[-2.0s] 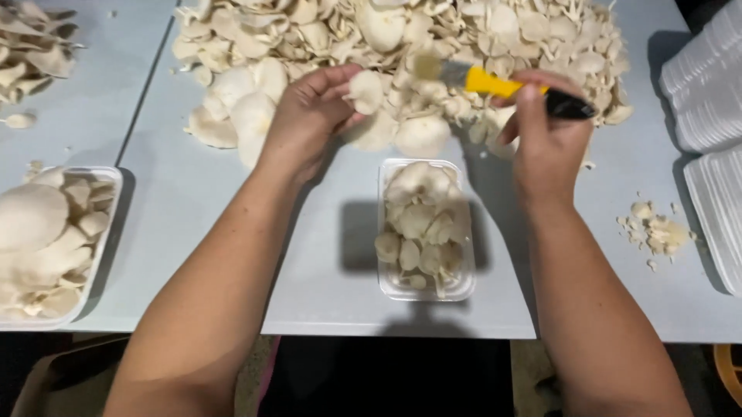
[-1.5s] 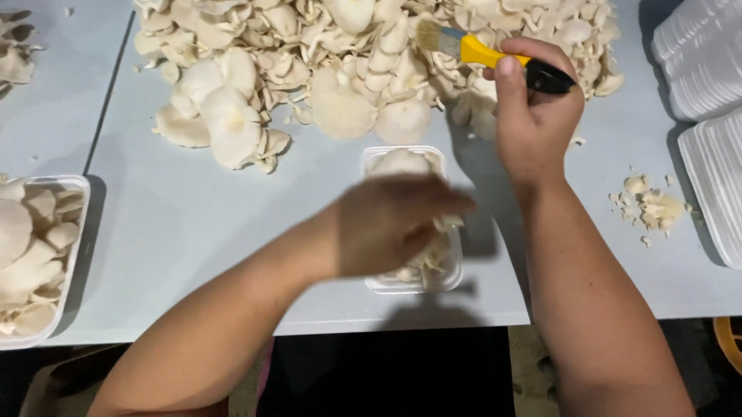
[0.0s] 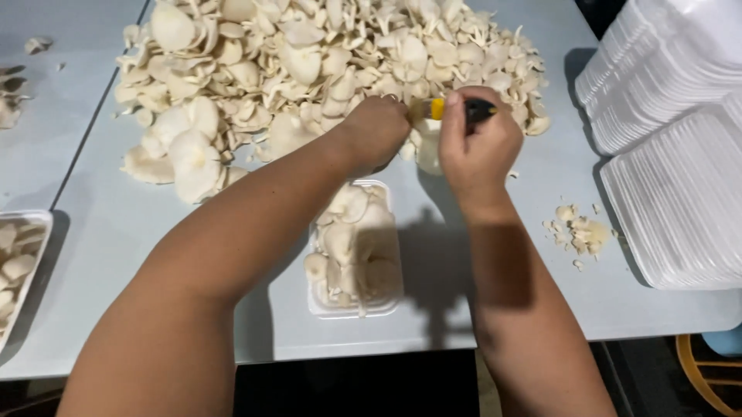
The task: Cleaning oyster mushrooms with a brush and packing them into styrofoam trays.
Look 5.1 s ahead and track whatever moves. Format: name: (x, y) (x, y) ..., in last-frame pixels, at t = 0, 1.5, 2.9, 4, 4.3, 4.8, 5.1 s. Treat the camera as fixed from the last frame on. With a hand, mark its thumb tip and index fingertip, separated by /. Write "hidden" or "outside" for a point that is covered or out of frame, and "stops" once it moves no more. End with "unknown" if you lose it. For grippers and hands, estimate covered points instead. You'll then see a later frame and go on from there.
yellow and black paintbrush: (443, 109) (385, 123) (413, 109) (411, 111) (416, 112) (431, 109) (386, 114)
small cream oyster mushroom: hidden (312, 131) (310, 233) hidden hidden hidden hidden
left hand: (393, 135)/(397, 136) (306, 147)/(312, 126) (295, 239)/(282, 241) (214, 148)/(231, 158) (254, 145)/(254, 143) (261, 141)/(265, 138) (257, 122)/(259, 123)
right hand: (456, 94)/(453, 97) (412, 102)/(401, 110) (438, 89)/(435, 96) (434, 92)/(430, 97) (438, 92)/(436, 98) (452, 97)/(444, 94) (410, 106)/(409, 102)

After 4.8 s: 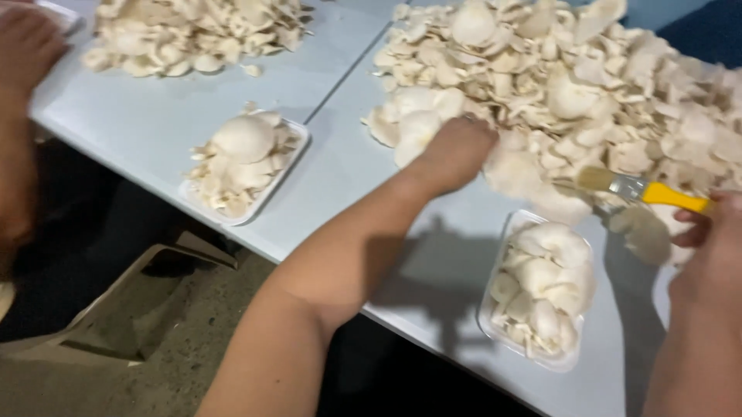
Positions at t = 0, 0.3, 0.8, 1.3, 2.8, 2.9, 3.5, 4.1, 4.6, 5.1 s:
yellow and black paintbrush: (684, 202) (661, 192) (629, 198) (624, 192) (676, 189) (678, 190) (679, 190) (693, 192) (691, 191) (683, 190)
small pale oyster mushroom: hidden (512, 143) (527, 158) (530, 148) hidden hidden hidden hidden hidden hidden
left hand: (481, 153)/(486, 152) (505, 139)/(506, 141) (526, 154)/(521, 139) (517, 153)/(527, 128) (600, 320)/(590, 325) (582, 312)/(581, 324) (591, 323)/(573, 326) (590, 293)/(615, 308) (572, 292)/(608, 309) (576, 304)/(564, 311)
right hand: (727, 202)/(711, 194) (709, 199)/(694, 192) (661, 200)/(657, 196) (655, 204)/(647, 195) (702, 197)/(696, 188) (703, 197)/(697, 189) (705, 197)/(699, 189) (716, 198)/(712, 188) (715, 200)/(708, 189) (708, 198)/(702, 188)

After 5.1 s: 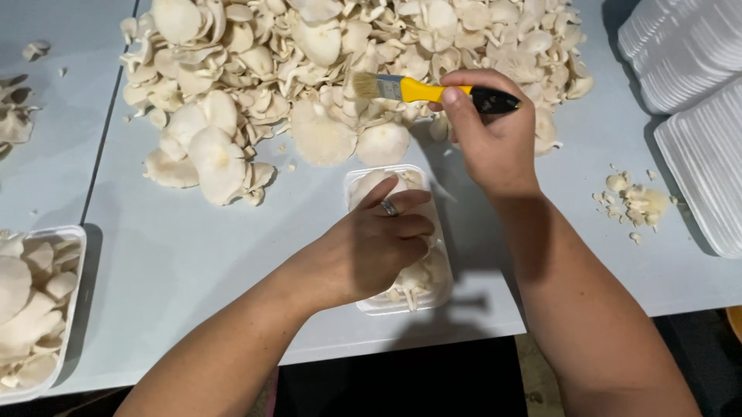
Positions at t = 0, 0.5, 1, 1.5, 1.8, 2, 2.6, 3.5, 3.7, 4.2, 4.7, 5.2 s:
yellow and black paintbrush: (429, 93) (469, 80) (470, 91) (471, 89) (487, 76) (476, 80) (413, 120) (404, 116) (430, 96) (421, 103) (406, 118) (405, 117)
tiny white oyster mushroom: hidden hidden hidden hidden (406, 88) (378, 92) (338, 136) (325, 124) stops
left hand: (411, 246)/(405, 259) (396, 255)/(407, 263) (380, 152)/(400, 135) (413, 103)/(412, 90) (400, 98)/(407, 82) (376, 102)/(380, 79) (341, 142)/(349, 124) (324, 134)/(330, 120) (323, 132)/(326, 118) (327, 138)/(332, 123) stops
right hand: (448, 91)/(443, 81) (485, 69)/(481, 71) (477, 76)/(478, 77) (496, 67)/(485, 75) (514, 61)/(499, 67) (500, 64)/(491, 69) (438, 102)/(431, 106) (434, 105)/(429, 103) (462, 80)/(451, 83) (449, 87)/(440, 90) (435, 100)/(428, 105) (434, 102)/(428, 103)

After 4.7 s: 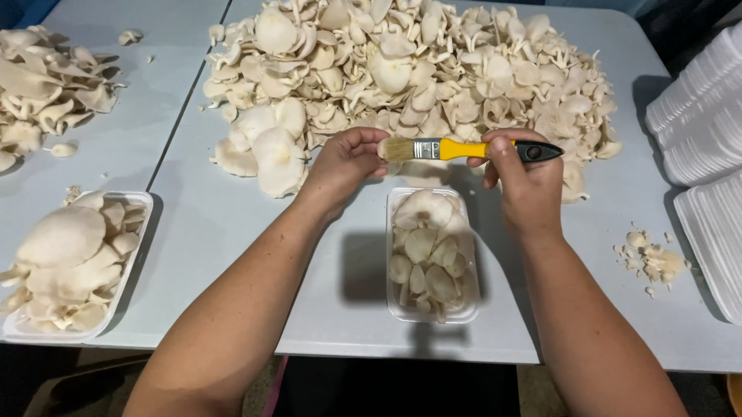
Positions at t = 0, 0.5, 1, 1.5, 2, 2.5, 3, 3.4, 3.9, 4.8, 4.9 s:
yellow and black paintbrush: (467, 149) (467, 148) (466, 154) (464, 153) (456, 158) (480, 143) (500, 134) stops
tiny white oyster mushroom: (384, 148) (384, 148) (381, 147) (375, 163) (378, 156) (379, 152) (393, 173) (453, 245) (461, 268) hidden hidden
left hand: (383, 160)/(389, 139) (386, 158)/(389, 139) (372, 150)/(377, 137) (368, 128)/(388, 144) (369, 171)/(383, 134) (378, 155)/(378, 140) (385, 172)/(400, 162) (433, 242)/(447, 250) (452, 260)/(464, 271) (408, 277)/(431, 288) (401, 275)/(419, 288)
right hand: (497, 138)/(488, 142) (496, 140)/(488, 140) (493, 147)/(483, 146) (488, 148)/(478, 145) (480, 151)/(472, 148) (511, 136)/(500, 137) (530, 122)/(520, 126) (520, 132)/(511, 135) (521, 127)/(513, 130) stops

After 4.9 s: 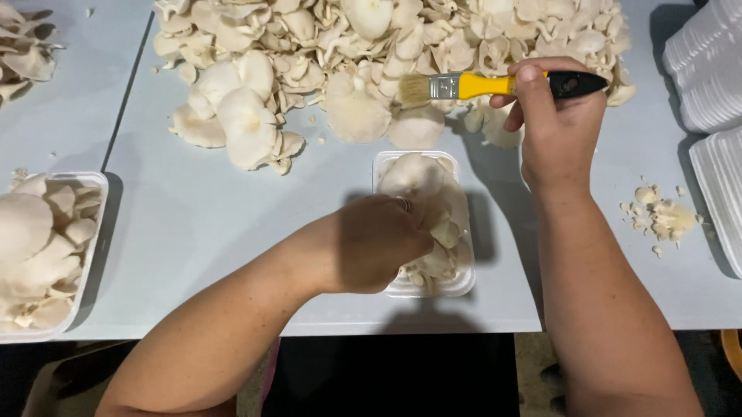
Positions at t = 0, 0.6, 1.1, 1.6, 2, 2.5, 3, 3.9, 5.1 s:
yellow and black paintbrush: (494, 86) (507, 71) (510, 63) (497, 74) (471, 93) (454, 100) (443, 101) (483, 75) (477, 80)
tiny cream oyster mushroom: hidden hidden hidden hidden (340, 89) (342, 91) (352, 99) (440, 223) hidden
left hand: (388, 248)/(409, 260) (290, 97)/(296, 76) (333, 44)/(333, 37) (355, 41)/(357, 33) (331, 76)/(334, 80) (339, 98)/(344, 91) (344, 108)/(347, 92) (436, 213)/(460, 218) (401, 268)/(406, 269)
right hand: (526, 66)/(516, 73) (522, 77)/(520, 65) (508, 87)/(511, 66) (491, 97)/(500, 70) (482, 104)/(478, 84) (482, 101)/(469, 90) (476, 107)/(462, 97) (514, 75)/(502, 66) (502, 80)/(495, 75)

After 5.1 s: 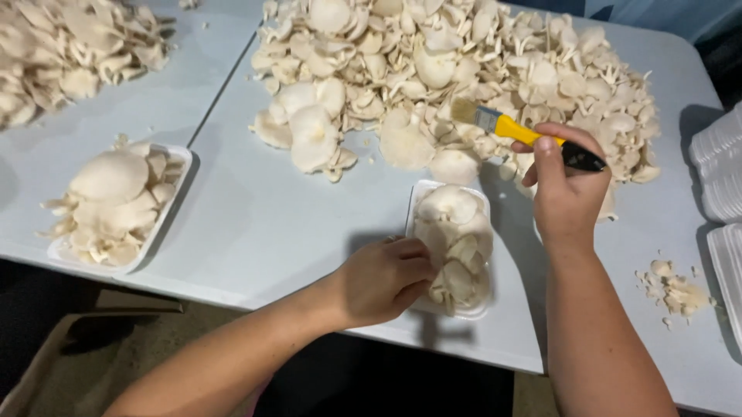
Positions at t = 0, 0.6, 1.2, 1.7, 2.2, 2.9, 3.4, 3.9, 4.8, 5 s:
yellow and black paintbrush: (523, 133) (517, 138) (515, 138) (501, 140) (507, 142) hidden hidden (513, 157) (523, 140) (497, 146)
fan-shaped oyster mushroom: hidden hidden (393, 78) (411, 125) (401, 128) (408, 138) (397, 131) (405, 138) (419, 141) (424, 155)
left hand: (428, 280)/(431, 282) (383, 118)/(387, 106) (397, 82)/(386, 93) (395, 112)/(394, 118) (401, 125)/(394, 116) (404, 150)/(417, 133) (383, 142)/(407, 132) (398, 143)/(409, 129) (406, 139)/(408, 118) (413, 147)/(418, 129)
right hand: (544, 137)/(539, 132) (526, 146)/(526, 135) (526, 151)/(526, 137) (525, 149)/(518, 138) (532, 146)/(523, 139) unknown

